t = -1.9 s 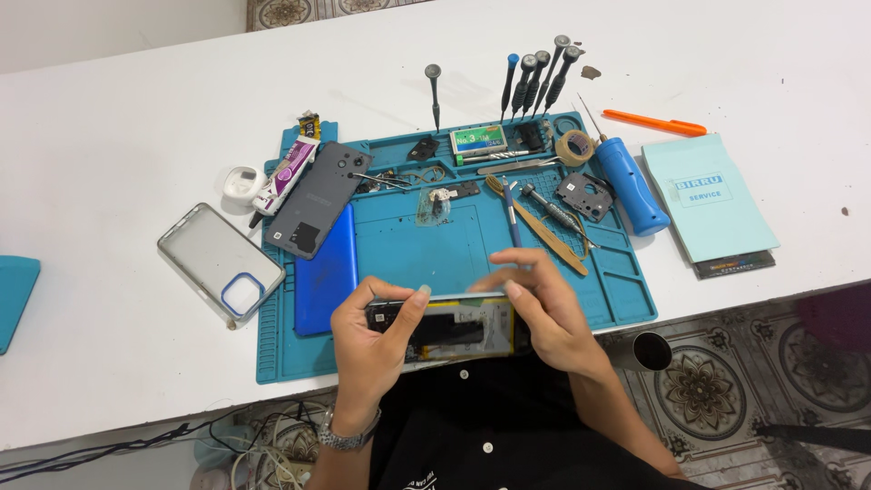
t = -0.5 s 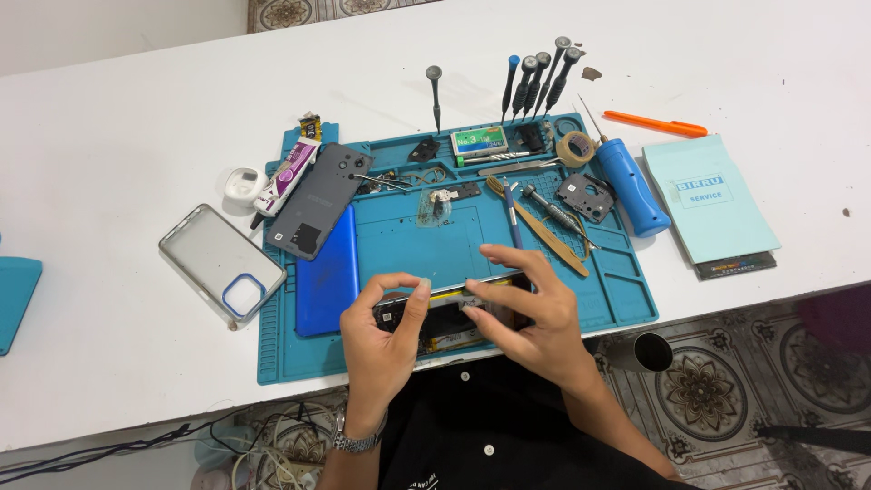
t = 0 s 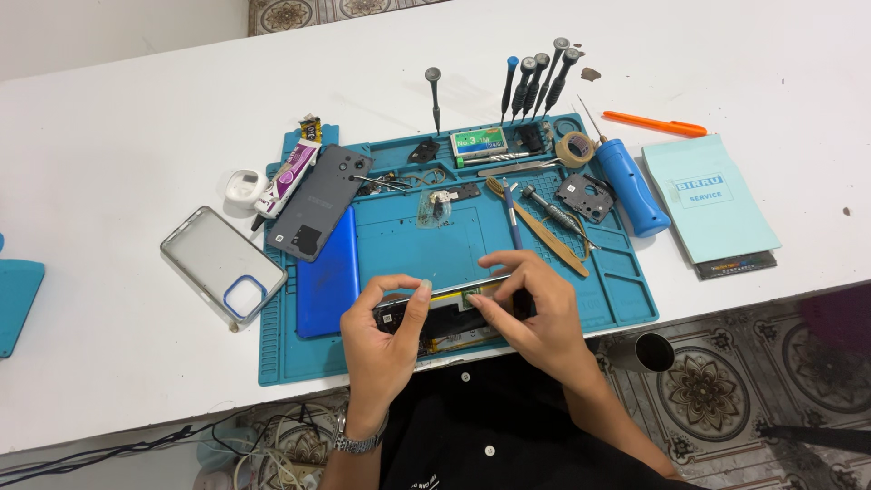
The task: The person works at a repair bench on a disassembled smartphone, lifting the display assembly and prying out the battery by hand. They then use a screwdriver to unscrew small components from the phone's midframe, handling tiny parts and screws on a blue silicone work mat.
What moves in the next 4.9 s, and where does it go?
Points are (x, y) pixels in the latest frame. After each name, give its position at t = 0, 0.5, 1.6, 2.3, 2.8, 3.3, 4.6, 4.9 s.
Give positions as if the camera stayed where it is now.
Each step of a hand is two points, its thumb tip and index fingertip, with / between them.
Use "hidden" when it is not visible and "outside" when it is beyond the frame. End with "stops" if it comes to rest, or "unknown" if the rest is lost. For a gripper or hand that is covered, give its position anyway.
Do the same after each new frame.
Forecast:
opened smartphone with exposed battery: (449, 318) (437, 315) (438, 314) (439, 317) (442, 314) (435, 302) (452, 329) (453, 321)
left hand: (427, 289)/(422, 288) (409, 293)/(382, 282) (400, 295)/(368, 295) (401, 294)/(379, 294) (406, 290)/(399, 286) (383, 279)/(381, 277) (435, 302)/(414, 292) (423, 298)/(401, 274)
right hand: (476, 300)/(497, 295) (461, 299)/(473, 240) (511, 270)/(483, 285) (509, 277)/(482, 290) (509, 271)/(489, 293) (517, 269)/(489, 277) (485, 301)/(520, 320) (489, 291)/(510, 308)

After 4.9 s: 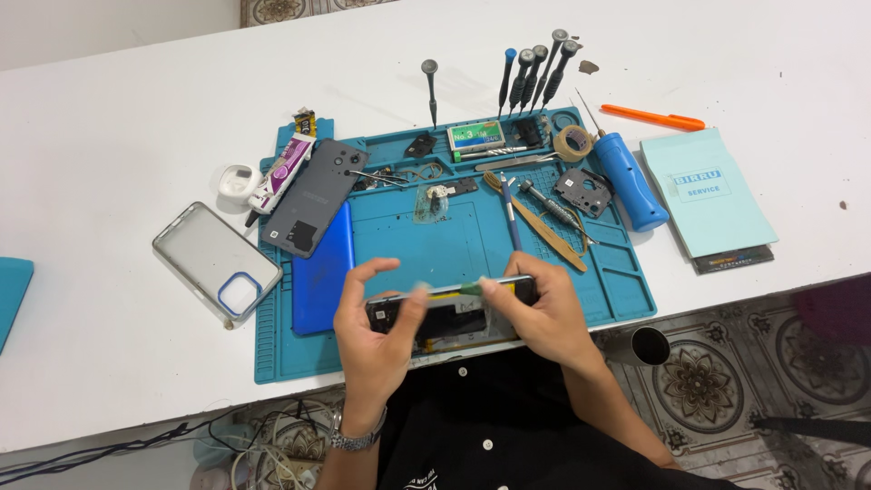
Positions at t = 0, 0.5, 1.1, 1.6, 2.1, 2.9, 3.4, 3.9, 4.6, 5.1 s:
opened smartphone with exposed battery: (450, 317) (466, 312) (468, 311) (450, 279) (442, 286) stops
dark gray precision screwdriver: (554, 208) (554, 208) (554, 208) (554, 208) (554, 208) (554, 208) (554, 208) (538, 199) (573, 181) (509, 209)
crumpled clear plastic piece: (430, 206) (430, 206) (430, 206) (430, 206) (430, 206) (430, 206) (430, 206) (421, 199) (407, 189) (407, 165)
left hand: (420, 295)/(398, 270) (390, 287)/(427, 284) (388, 283)/(403, 323) (413, 299)/(368, 238) (435, 305)/(359, 245) (432, 327)/(403, 261) (435, 333)/(411, 249) (409, 221)/(432, 205) (404, 216)/(399, 189) (379, 156)/(380, 134)
right hand: (487, 287)/(507, 304) (538, 249)/(539, 283) (545, 251)/(531, 281) (475, 316)/(506, 210) (457, 326)/(491, 231) (465, 327)/(472, 251) (465, 328)/(468, 256) (544, 208)/(550, 200) (549, 188)/(566, 179) (508, 210)/(509, 192)

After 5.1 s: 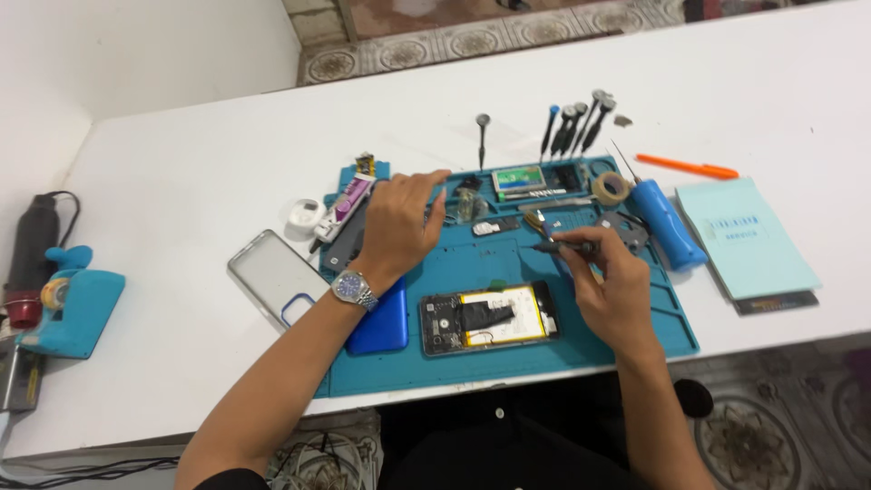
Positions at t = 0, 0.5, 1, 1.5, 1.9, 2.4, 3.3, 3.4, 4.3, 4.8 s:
dark gray precision screwdriver: (561, 248) (555, 254) (562, 281) (561, 287) (560, 288) stops
left hand: (446, 197)/(448, 178) (512, 279)/(507, 247) (518, 277)/(515, 270) (517, 275)/(507, 271) (518, 280)/(502, 275) (516, 277)/(495, 277) (519, 282)/(499, 276) (518, 283)/(499, 277) (523, 293)/(501, 286) (525, 300)/(503, 293)
right hand: (563, 248)/(565, 232) (566, 261)/(565, 242) (575, 289)/(583, 273) (571, 296)/(577, 281) (570, 297)/(575, 282) (573, 296)/(578, 281) (573, 296)/(578, 281) (572, 297)/(577, 280) (573, 299)/(612, 282) (573, 304)/(609, 293)

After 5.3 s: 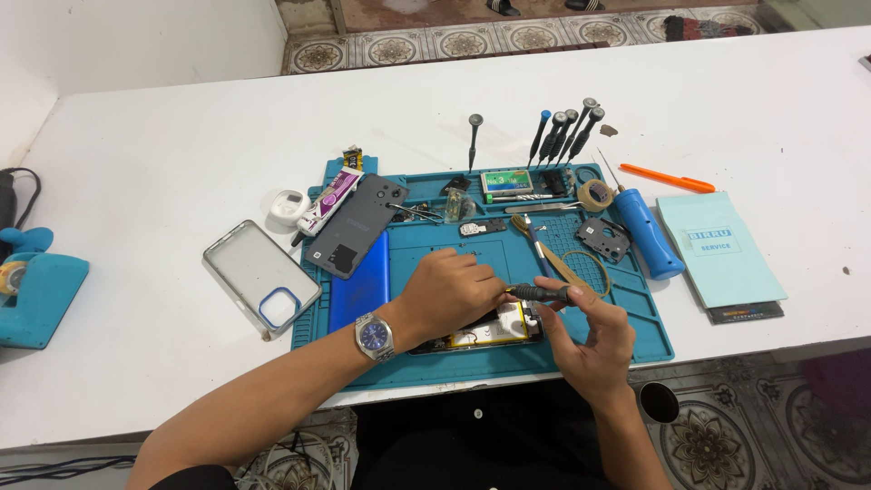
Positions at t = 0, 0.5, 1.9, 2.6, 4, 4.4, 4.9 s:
dark gray precision screwdriver: (538, 294) (543, 297) (564, 282) (565, 283) (564, 283) (551, 283) (547, 283)
left hand: (507, 301)/(489, 296) (512, 313)/(493, 307) (514, 323)/(500, 296) stops
right hand: (538, 310)/(571, 290) (542, 311)/(580, 287) (567, 288)/(596, 268) (571, 289)/(600, 267) (569, 289)/(597, 268) (550, 298)/(574, 263) (544, 299)/(566, 266)

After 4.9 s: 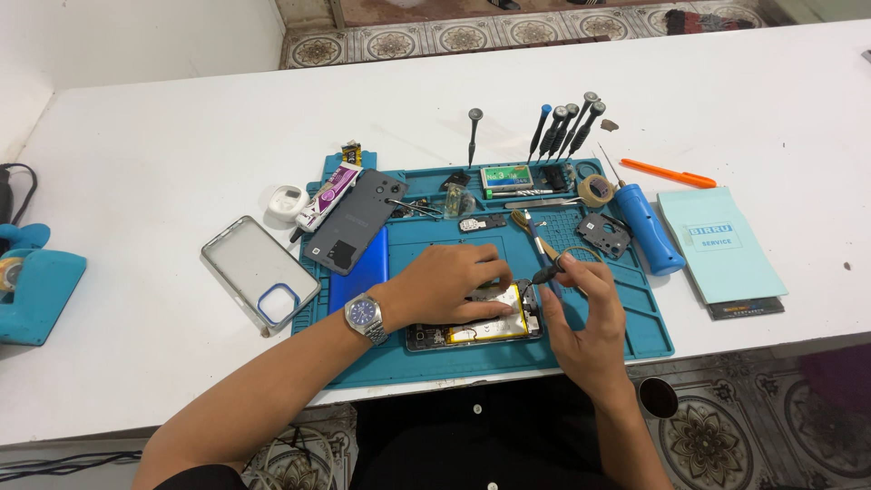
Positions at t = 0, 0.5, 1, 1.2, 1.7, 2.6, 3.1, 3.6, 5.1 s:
left hand: (510, 312)/(498, 288) (508, 314)/(497, 287) (509, 311)/(499, 287) (509, 312)/(498, 286) (509, 311)/(497, 287) (467, 226)/(467, 219) (462, 242)/(459, 238) (469, 234)/(458, 231) (509, 268)/(501, 284)
right hand: (543, 291)/(565, 257) (540, 287)/(565, 255) (542, 288)/(568, 257) (541, 288)/(567, 256) (541, 290)/(564, 259) (548, 282)/(581, 261) (552, 284)/(579, 257) (558, 282)/(593, 255) (567, 290)/(612, 278)

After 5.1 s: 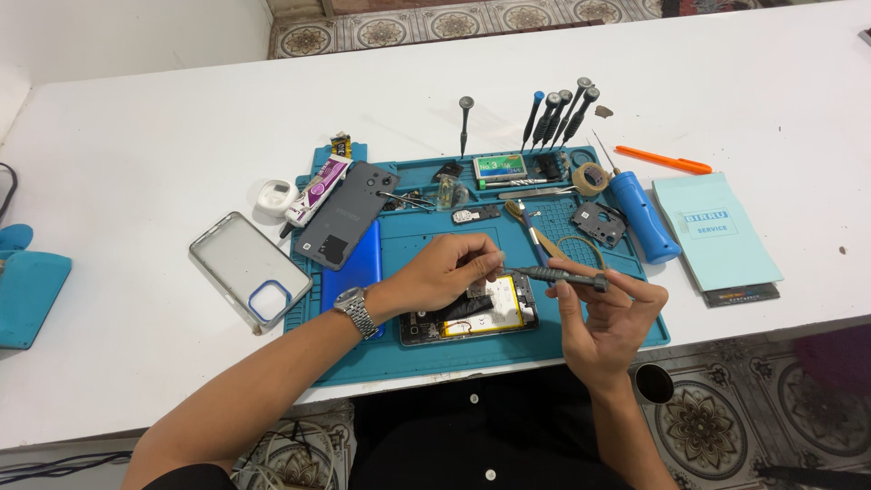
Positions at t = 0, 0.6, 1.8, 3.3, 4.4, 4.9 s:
dark gray precision screwdriver: (555, 275) (558, 278) (557, 272) (534, 269) stops
left hand: (503, 262)/(495, 278) (502, 261)/(492, 281) (505, 259)/(508, 268) (501, 262)/(503, 276) (503, 261)/(505, 275) (459, 222)/(453, 220)
right hand: (562, 284)/(607, 272) (562, 287)/(608, 273) (559, 280)/(594, 264) (527, 290)/(550, 254) (523, 291)/(555, 250) (527, 291)/(560, 252)

